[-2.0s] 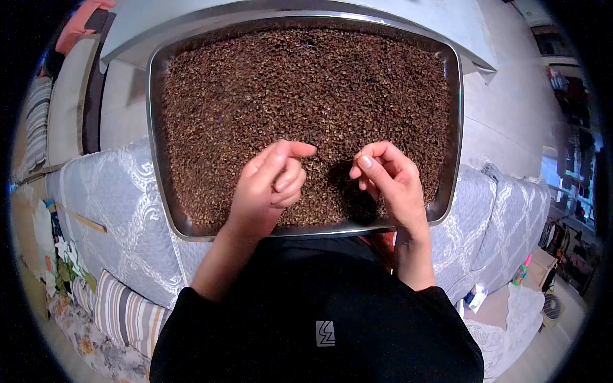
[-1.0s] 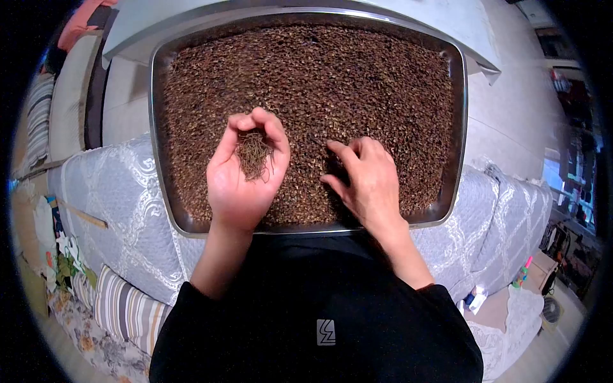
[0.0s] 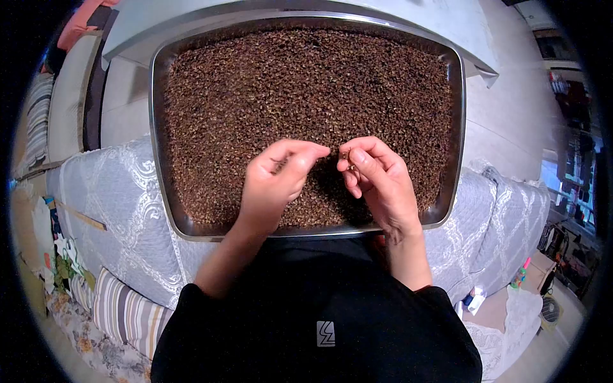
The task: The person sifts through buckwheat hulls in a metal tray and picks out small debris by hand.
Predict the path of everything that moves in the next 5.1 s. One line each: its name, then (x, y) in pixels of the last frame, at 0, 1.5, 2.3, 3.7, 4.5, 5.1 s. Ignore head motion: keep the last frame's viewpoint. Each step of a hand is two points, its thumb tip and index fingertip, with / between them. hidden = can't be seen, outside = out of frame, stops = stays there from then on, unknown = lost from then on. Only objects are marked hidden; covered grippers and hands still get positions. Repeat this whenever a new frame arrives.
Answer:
bunch of thin brown stems and debris: (279, 168) (296, 173) (264, 188) (312, 179) hidden hidden
left hand: (302, 149)/(317, 159) (318, 173)/(315, 174) (254, 166)/(267, 185) (344, 172)/(353, 173) (324, 156)/(330, 172) (330, 171)/(328, 192)
right hand: (356, 150)/(344, 148) (343, 180)/(343, 176) (351, 190)/(352, 182) (384, 162)/(380, 162) (349, 194)/(347, 178) (363, 172)/(369, 167)

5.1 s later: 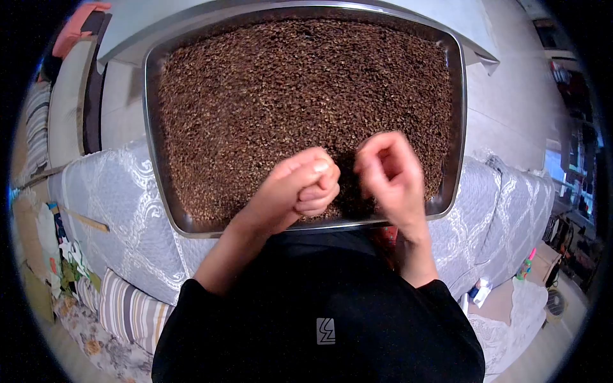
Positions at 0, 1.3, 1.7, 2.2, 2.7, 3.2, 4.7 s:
bunch of thin brown stems and debris: hidden (285, 175) (310, 166) (309, 163) hidden hidden (240, 172)
left hand: (323, 162)/(322, 183) (299, 149)/(304, 164) (342, 161)/(349, 153) (334, 161)/(340, 164) (323, 150)/(332, 153) (326, 154)/(333, 162) (237, 125)/(240, 158)
right hand: (359, 162)/(365, 156) (382, 149)/(362, 134) (369, 151)/(347, 130) (355, 158)/(337, 150) (361, 149)/(350, 144) (355, 154)/(349, 154) (401, 131)/(401, 113)

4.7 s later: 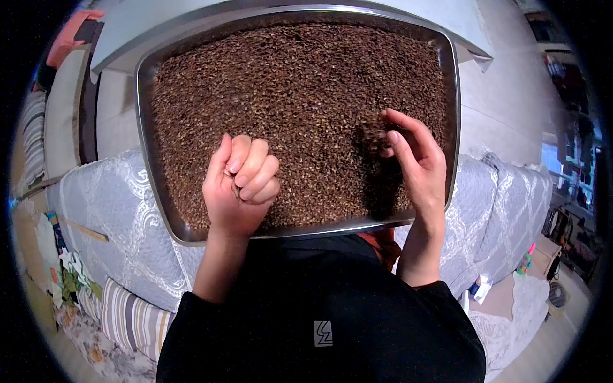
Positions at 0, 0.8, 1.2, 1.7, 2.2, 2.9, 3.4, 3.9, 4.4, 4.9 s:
bunch of thin brown stems and debris: (234, 182) (251, 169) (250, 172) (272, 170) (293, 168) hidden hidden hidden (299, 176) (297, 172)
left hand: (229, 135)/(232, 169) (229, 138)/(228, 125) (229, 132)/(231, 111) (241, 128)/(249, 154) (324, 164)/(331, 149) (308, 154)/(315, 157) (318, 161)/(323, 165) (321, 162)/(323, 160) (325, 171)/(324, 167) (324, 168)/(325, 166)
right hand: (394, 134)/(393, 116) (389, 146)/(389, 131) (350, 193)/(350, 182) (353, 149)/(363, 146) (366, 153)/(355, 154) (338, 164)/(335, 165) (334, 165)/(330, 154) (336, 162)/(328, 156) (331, 163)/(335, 154) (331, 164)/(334, 164)

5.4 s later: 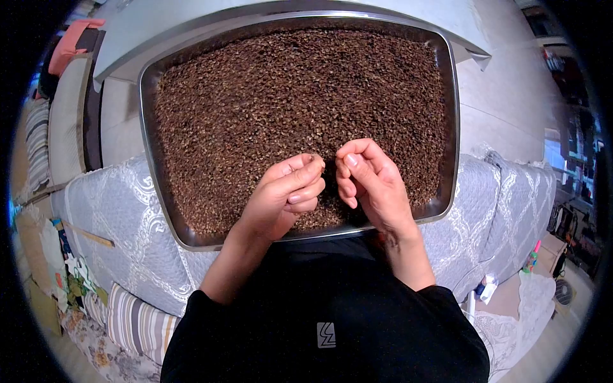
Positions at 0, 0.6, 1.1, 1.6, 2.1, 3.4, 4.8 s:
bunch of thin brown stems and debris: hidden hidden (314, 180) (308, 182) (275, 202) hidden (279, 193)
left hand: (315, 161)/(322, 169) (327, 188)/(329, 196) (342, 181)/(337, 180) (325, 187)/(320, 189) (272, 182)/(281, 193) (279, 145)/(293, 170) (288, 157)/(303, 170)
right hand: (349, 156)/(341, 155) (347, 169)/(338, 172) (355, 151)/(351, 154) (330, 173)/(334, 170) (354, 169)/(359, 165) (376, 141)/(371, 136) (368, 157)/(362, 151)

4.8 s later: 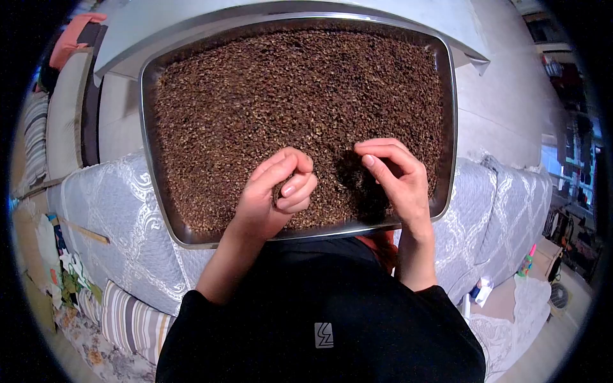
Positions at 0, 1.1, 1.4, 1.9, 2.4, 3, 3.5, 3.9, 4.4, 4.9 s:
bunch of thin brown stems and debris: (279, 191) (264, 200) (271, 199) (302, 174) (300, 175) (297, 176) (294, 172) (264, 196) (271, 191) (278, 194)
left hand: (288, 155)/(303, 168) (269, 172)/(278, 193) (274, 175)/(290, 184) (329, 169)/(336, 170) (321, 168)/(326, 168) (326, 173)/(323, 170) (317, 165)/(318, 162) (273, 162)/(274, 176) (267, 181)/(279, 183) (280, 149)/(290, 183)
right hand: (368, 157)/(361, 151) (348, 173)/(356, 163) (355, 167)/(360, 166) (357, 163)/(348, 161) (340, 164)/(333, 162) (336, 169)/(339, 174) (326, 173)/(331, 175) (409, 148)/(402, 147) (345, 191)/(351, 183) (391, 160)/(382, 156)

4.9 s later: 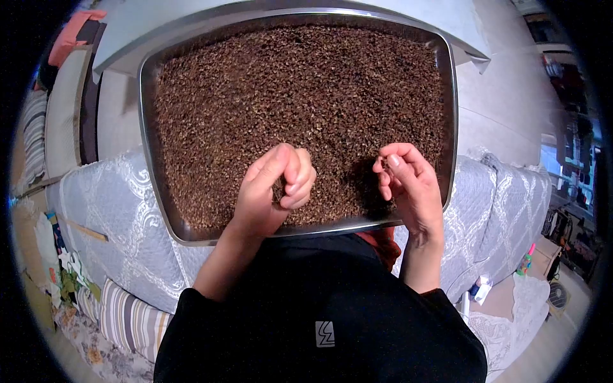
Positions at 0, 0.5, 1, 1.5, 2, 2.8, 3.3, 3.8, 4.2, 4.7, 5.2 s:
bunch of thin brown stems and debris: (279, 190) (299, 186) (315, 183) (316, 188) (316, 194) (314, 202) (284, 206) (265, 200) (277, 192) (290, 183) (301, 176)
left hand: (281, 143)/(291, 178) (337, 174)/(341, 182) (341, 183)/(343, 188) (336, 177)/(340, 185) (344, 205)/(339, 200) (340, 216)/(335, 214) (275, 207)/(291, 218) (263, 154)/(265, 193) (254, 135)/(255, 184) (303, 156)/(313, 185) (336, 170)/(338, 157)
right hand: (393, 156)/(383, 152) (368, 167)/(361, 158) (364, 176)/(361, 163) (347, 191)/(347, 174) (347, 205)/(352, 192) (354, 207)/(354, 198) (354, 158)/(358, 152) (381, 156)/(385, 153) (356, 176)/(347, 164) (379, 153)/(366, 142) (345, 163)/(349, 150)

